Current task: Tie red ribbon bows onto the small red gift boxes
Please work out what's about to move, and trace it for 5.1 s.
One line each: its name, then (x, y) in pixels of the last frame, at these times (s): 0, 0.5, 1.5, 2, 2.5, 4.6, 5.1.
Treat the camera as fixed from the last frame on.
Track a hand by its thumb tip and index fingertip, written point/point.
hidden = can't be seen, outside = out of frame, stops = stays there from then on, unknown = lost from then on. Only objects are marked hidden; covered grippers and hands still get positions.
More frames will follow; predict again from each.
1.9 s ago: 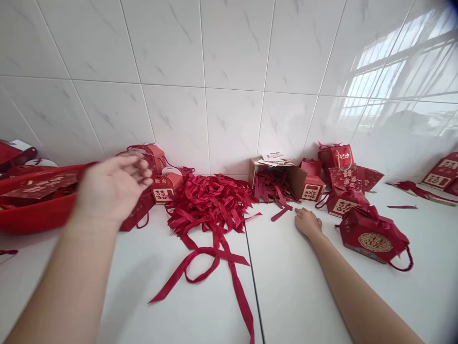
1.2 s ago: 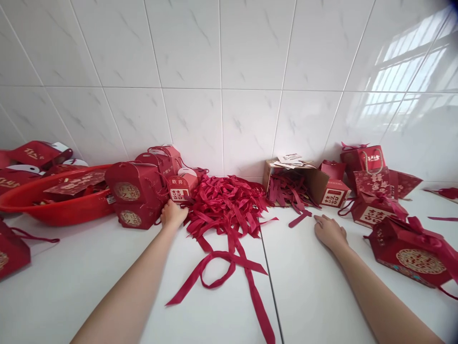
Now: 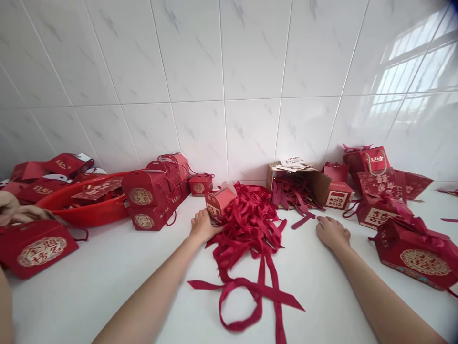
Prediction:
small red gift box with cord handle: (201, 184) (201, 184) (204, 209) (259, 272) (259, 272) (259, 272) (258, 242)
red gift box with double-happiness label: (221, 203) (237, 209) (237, 209) (237, 209) (231, 212) (216, 252) (215, 213)
left hand: (225, 227)/(211, 213) (212, 199)/(191, 191) (211, 221)/(190, 214) (240, 321)/(227, 260) (229, 202)/(223, 200) (218, 251)/(224, 211) (245, 193)/(242, 166)
right hand: (321, 224)/(318, 218) (320, 222)/(318, 218) (321, 223)/(318, 218) (319, 226)/(317, 220) (319, 224)/(317, 219) (319, 216)/(313, 216) (269, 254)/(264, 216)

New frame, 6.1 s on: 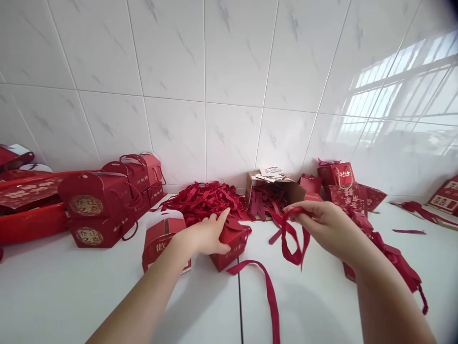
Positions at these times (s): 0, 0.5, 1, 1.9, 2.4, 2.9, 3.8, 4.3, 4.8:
small red gift box with cord handle: (229, 245) (224, 287) (224, 287) (224, 287) (226, 281) (224, 281) (224, 282) stops
long red ribbon: (292, 237) (271, 231) (294, 216) (313, 264) (322, 269) (294, 295) (291, 298) (284, 281) (273, 274)
left hand: (229, 249)/(228, 208) (272, 243)/(267, 233) (249, 213)/(231, 231) outside (224, 272)/(221, 272) (237, 245)/(243, 232) (231, 255)/(224, 262) (240, 241)/(236, 258) (236, 242)/(225, 243)
right hand: (294, 216)/(283, 217) (273, 231)/(262, 224) (330, 217)/(325, 221) (340, 183)/(341, 179) (339, 187)/(339, 184) (261, 244)/(273, 259) (248, 256)/(265, 270) (250, 245)/(241, 240) (253, 225)/(255, 235)

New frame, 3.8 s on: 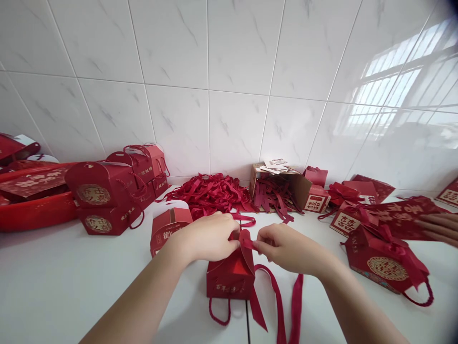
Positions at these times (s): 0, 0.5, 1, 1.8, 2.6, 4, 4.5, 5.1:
small red gift box with cord handle: (230, 269) (227, 271) (231, 271) (253, 258) (253, 258) (255, 259) (250, 258) (250, 258)
long red ribbon: (298, 285) (291, 268) (281, 261) (282, 263) (283, 271) (284, 265) (244, 228) (263, 241)
left hand: (237, 243)/(230, 250) (246, 230)/(243, 246) (243, 230)/(231, 231) (236, 226)/(233, 231) (232, 237)/(222, 246) (238, 207)/(235, 217) (184, 166)/(186, 173) (231, 242)/(234, 234)
right hand: (254, 244)/(272, 258) (256, 234)/(247, 229) (261, 213)/(263, 223) (267, 205)/(270, 215) (254, 223)/(254, 230) (247, 224)/(245, 230) (289, 264)/(287, 251) (282, 251)/(279, 252)

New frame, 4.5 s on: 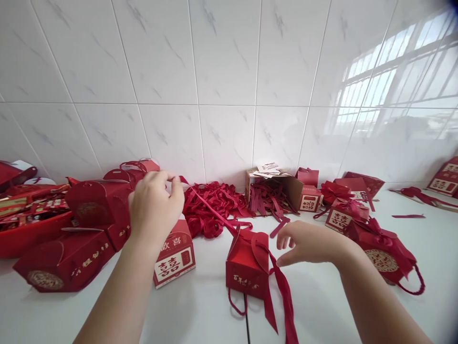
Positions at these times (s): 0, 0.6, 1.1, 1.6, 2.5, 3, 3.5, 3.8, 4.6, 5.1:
small red gift box with cord handle: (248, 264) (248, 264) (248, 264) (248, 264) (248, 264) (248, 264) (248, 264) (243, 259) (224, 293) (244, 297)
long red ribbon: (236, 233) (257, 245) (263, 241) (256, 239) (252, 239) (245, 237) (240, 235) (240, 235) (227, 262) (240, 260)
left hand: (176, 180)/(179, 186) (225, 249)/(229, 241) (226, 233)/(217, 247) (229, 228)/(211, 238) (225, 237)/(204, 252) unknown
right hand: (282, 264)/(280, 253) (276, 253)/(273, 254) (281, 250)/(277, 249) (260, 226)/(284, 233) (272, 236)/(302, 244) (287, 188)/(282, 200) (318, 169)/(295, 177) (294, 182)/(291, 176) (308, 180)/(311, 177) (343, 171)/(346, 169)

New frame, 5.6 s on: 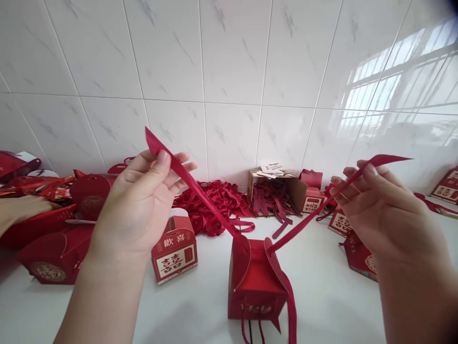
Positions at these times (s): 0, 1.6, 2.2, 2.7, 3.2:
small red gift box with cord handle: (256, 280) (251, 108) (248, 183) (259, 235) (250, 284)
long red ribbon: (258, 249) (242, 162) (240, 182) (251, 200) (249, 246)
right hand: (363, 171)/(366, 173) (366, 180)/(372, 177) (338, 186)/(342, 185) (342, 186)/(345, 186) (392, 176)/(394, 188)

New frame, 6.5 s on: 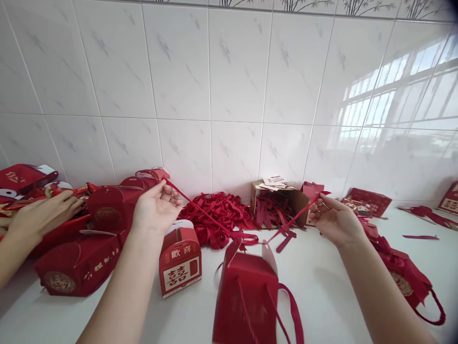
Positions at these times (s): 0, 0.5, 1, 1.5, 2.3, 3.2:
small red gift box with cord handle: (246, 294) (239, 226) (246, 304) (247, 248) (250, 312) (250, 312)
long red ribbon: (249, 243) (246, 212) (248, 261) (251, 230) (255, 289) (251, 285)
left hand: (167, 184)/(162, 183) (158, 176)/(155, 178) (158, 175)/(155, 173) (161, 171)/(159, 173) (246, 205)/(244, 204) (253, 212)/(253, 211)
right hand: (320, 195)/(324, 198) (329, 190)/(335, 195) (332, 187)/(336, 191) (341, 187)/(346, 194) (280, 208)/(279, 211) (272, 226)/(258, 227)

